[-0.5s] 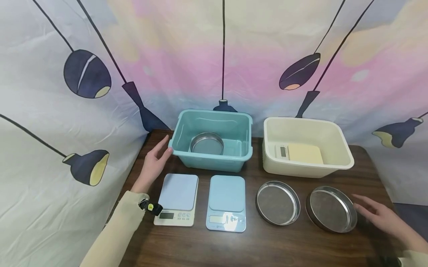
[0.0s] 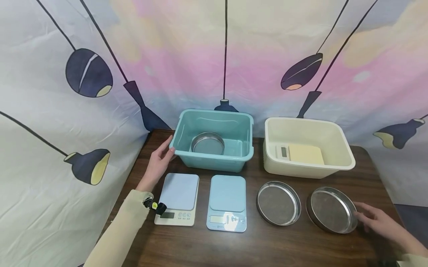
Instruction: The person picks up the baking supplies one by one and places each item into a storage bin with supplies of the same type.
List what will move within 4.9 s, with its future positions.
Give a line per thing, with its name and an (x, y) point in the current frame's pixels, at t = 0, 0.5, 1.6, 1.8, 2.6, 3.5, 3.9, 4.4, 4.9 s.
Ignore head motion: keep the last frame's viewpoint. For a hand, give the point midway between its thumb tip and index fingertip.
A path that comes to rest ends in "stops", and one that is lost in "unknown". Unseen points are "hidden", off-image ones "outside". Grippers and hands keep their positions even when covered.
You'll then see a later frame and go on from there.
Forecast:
round metal sieve: (332, 211) (333, 210) (334, 205) (333, 202) (321, 193) (306, 169) (294, 155) (280, 144) (266, 134)
right hand: (351, 209) (353, 210) (353, 204) (351, 201) (341, 187) (326, 161) (313, 148) (297, 133) (282, 123)

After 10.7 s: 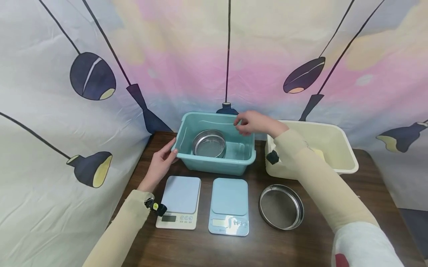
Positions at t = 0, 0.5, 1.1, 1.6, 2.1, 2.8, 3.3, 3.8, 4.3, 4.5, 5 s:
right hand: (230, 127) (249, 135) (271, 149) (287, 167) (293, 184) (299, 200) (296, 203) stops

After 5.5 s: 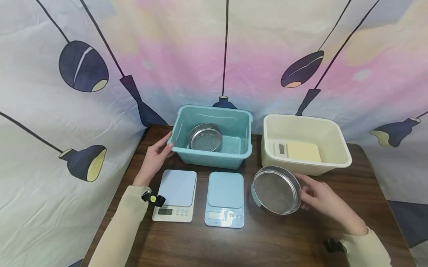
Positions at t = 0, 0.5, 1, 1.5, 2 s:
round metal sieve: (276, 191) (275, 177) (268, 158) (254, 140) (244, 126)
right hand: (292, 184) (290, 168) (284, 147) (270, 128) (258, 114)

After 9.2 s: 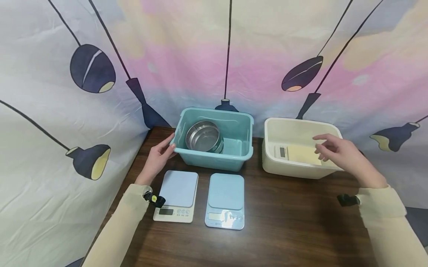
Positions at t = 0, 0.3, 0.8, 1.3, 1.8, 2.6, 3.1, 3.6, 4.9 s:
light blue kitchen scale: (225, 201) (225, 201) (225, 201) (225, 201) (225, 201) (225, 201) (226, 201) (227, 201) (235, 202)
left hand: (168, 139) (168, 139) (168, 139) (166, 144) (174, 165) (209, 189) (210, 193) (210, 197) (214, 200)
right hand: (309, 144) (331, 148) (341, 155) stops

